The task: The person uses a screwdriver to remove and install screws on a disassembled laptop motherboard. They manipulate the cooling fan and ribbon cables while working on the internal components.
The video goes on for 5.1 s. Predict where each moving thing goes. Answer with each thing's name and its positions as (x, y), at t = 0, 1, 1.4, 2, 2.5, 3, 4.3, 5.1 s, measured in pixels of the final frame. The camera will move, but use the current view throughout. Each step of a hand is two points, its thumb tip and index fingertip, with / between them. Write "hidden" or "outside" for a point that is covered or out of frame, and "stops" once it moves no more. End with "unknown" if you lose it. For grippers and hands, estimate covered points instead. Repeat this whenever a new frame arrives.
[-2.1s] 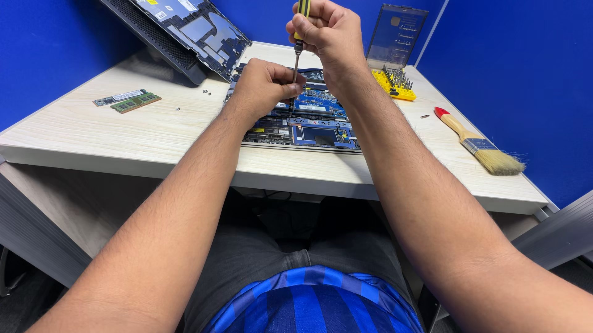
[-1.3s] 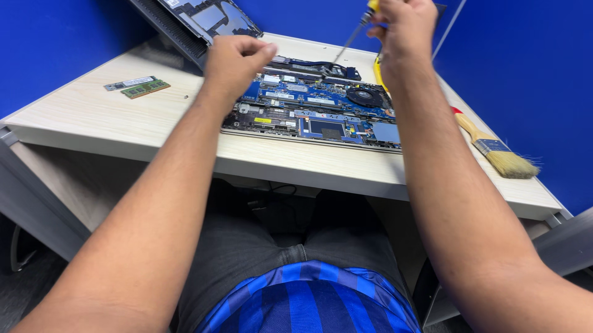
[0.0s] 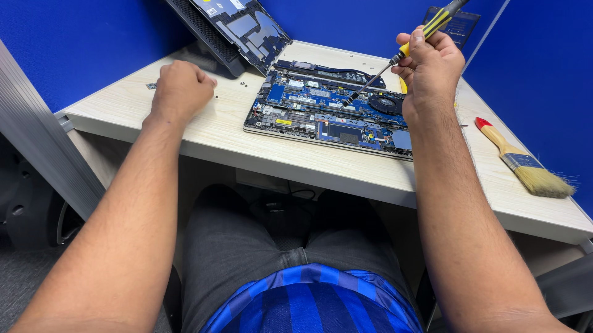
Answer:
yellow and black screwdriver: (404, 52) (457, 71) (480, 84) (481, 92) (479, 82) (478, 81) (473, 82) (482, 86)
left hand: (213, 82)/(210, 89) (357, 77)/(358, 78) (381, 80)/(382, 77) (381, 87)/(386, 80) (375, 83)/(382, 74) (377, 83)/(383, 74) (374, 81)/(378, 71) (381, 86)/(387, 77)
right hand: (418, 30)/(413, 32) (490, 59)/(478, 63) (515, 76)/(504, 80) (516, 84)/(505, 88) (513, 73)/(502, 76) (509, 74)/(502, 77) (503, 71)/(500, 82) (510, 71)/(503, 85)

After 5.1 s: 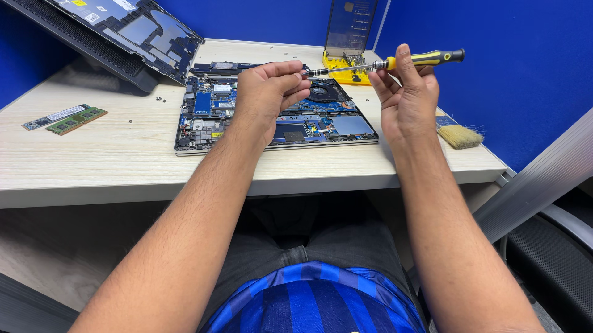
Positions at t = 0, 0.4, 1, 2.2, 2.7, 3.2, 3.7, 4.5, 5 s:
yellow and black screwdriver: (385, 64) (391, 66) (394, 61) (333, 36) (332, 39) (331, 39) (334, 37) (323, 36) (333, 40)
left hand: (297, 77)/(301, 68) (304, 82)/(308, 73) (297, 78)/(304, 67) (317, 97)/(321, 87) (318, 99)/(321, 90) (327, 96)/(325, 92) (321, 92)/(334, 92) (315, 91)/(325, 85) (323, 93)/(330, 89)
right hand: (403, 47)/(402, 60) (412, 49)/(409, 63) (416, 43)/(413, 55) (332, 7)/(340, 8) (330, 15)/(338, 14) (321, 15)/(329, 26) (340, 8)/(330, 5) (322, 8)/outside outside

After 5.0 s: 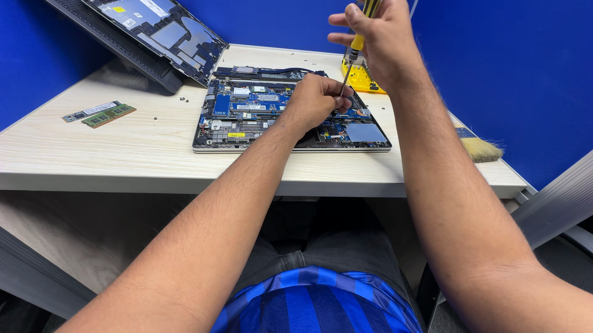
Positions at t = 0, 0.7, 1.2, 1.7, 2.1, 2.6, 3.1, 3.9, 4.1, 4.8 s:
yellow and black screwdriver: (356, 48) (350, 39) (338, 43) (349, 44) (349, 44) (354, 47) (350, 48) (329, 35) (334, 41) (335, 44)
left hand: (342, 99)/(350, 95) (339, 97)/(349, 99) (341, 100)/(338, 97) (345, 105)/(335, 102) (336, 102)/(338, 105) (347, 107)/(340, 99) (339, 101)/(337, 108) (320, 97)/(317, 90) (323, 102)/(321, 95) (326, 103)/(323, 100)
right hand: (352, 6)/outside (347, 47)/(343, 36) (336, 76)/(334, 65) (338, 76)/(342, 71) (334, 76)/(342, 72) (339, 74)/(340, 70) (334, 77)/(340, 74) (315, 63)/(319, 65) (321, 68)/(325, 69) (322, 70)/(328, 71)

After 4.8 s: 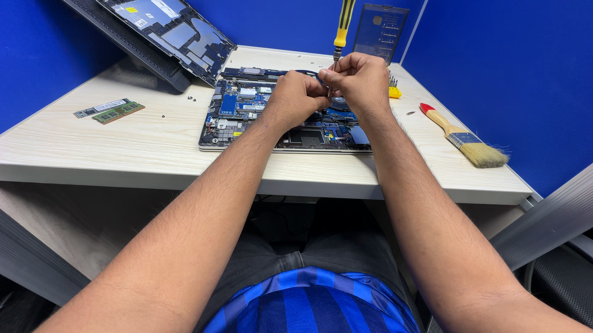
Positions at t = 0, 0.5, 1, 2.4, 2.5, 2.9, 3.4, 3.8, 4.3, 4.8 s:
yellow and black screwdriver: (339, 46) (337, 45) (338, 45) (285, 32) (284, 33) (281, 33) (281, 37) (282, 39) (323, 22) (343, 33)
left hand: (329, 104)/(326, 101) (330, 104)/(324, 104) (333, 105)/(326, 103) (281, 94)/(274, 88) (281, 96)/(273, 88) (280, 97)/(274, 91) (281, 96)/(278, 90) (282, 97)/(280, 91) (206, 61)/(203, 56) (156, 110)/(160, 104)
right hand: (325, 71)/(332, 73) (322, 71)/(330, 71) (339, 38)/(327, 37) (277, 29)/(277, 36) (277, 30)/(275, 36) (272, 31)/(273, 38) (285, 14)/(273, 13) (282, 15)/(275, 19) outside/(325, 5) (360, 15)/(352, 22)

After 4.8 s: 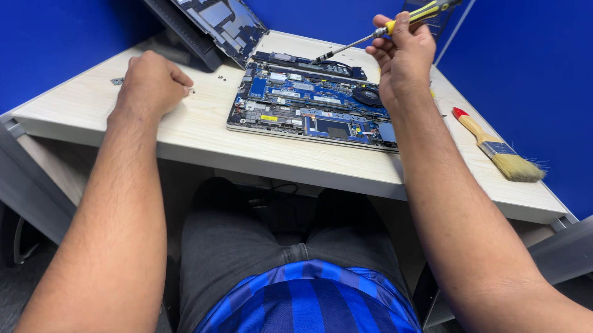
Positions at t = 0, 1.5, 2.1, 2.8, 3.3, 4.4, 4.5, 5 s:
yellow and black screwdriver: (385, 30) (384, 42) (282, 68) (255, 78) (261, 79) (415, 78) (417, 92) (414, 104)
left hand: (187, 91)/(192, 85) (224, 88)/(223, 82) (235, 101)/(237, 97) (227, 101)/(229, 98) (226, 101)/(223, 100) (225, 101)/(226, 98) (226, 102)/(227, 100) (227, 105)/(229, 102)
right hand: (407, 12)/(396, 18) (403, 23)/(390, 33) (270, 73)/(280, 66) (247, 85)/(251, 80) (247, 91)/(250, 83) (406, 77)/(427, 71) (411, 91)/(425, 95) (406, 96)/(427, 99)

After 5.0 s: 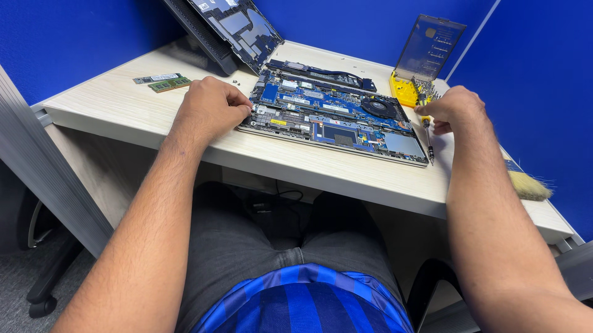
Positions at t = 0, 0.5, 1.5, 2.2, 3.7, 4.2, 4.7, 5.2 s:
yellow and black screwdriver: (425, 120) (413, 117) (413, 117) (413, 117) (413, 117) (413, 117) (413, 117) hidden
left hand: (245, 111)/(247, 109) (249, 110)/(250, 108) (246, 109)/(249, 110) (245, 109)/(245, 110) (252, 106)/(251, 106) (252, 103)/(251, 101) (254, 101)/(252, 101) (254, 92)/(253, 95)
right hand: (418, 112)/(438, 116) (267, 113)/(266, 107) (260, 114)/(261, 110) (286, 106)/(285, 105) (274, 111)/(277, 109) (274, 112)/(277, 110) (275, 112)/(277, 112) (384, 94)/(384, 87)

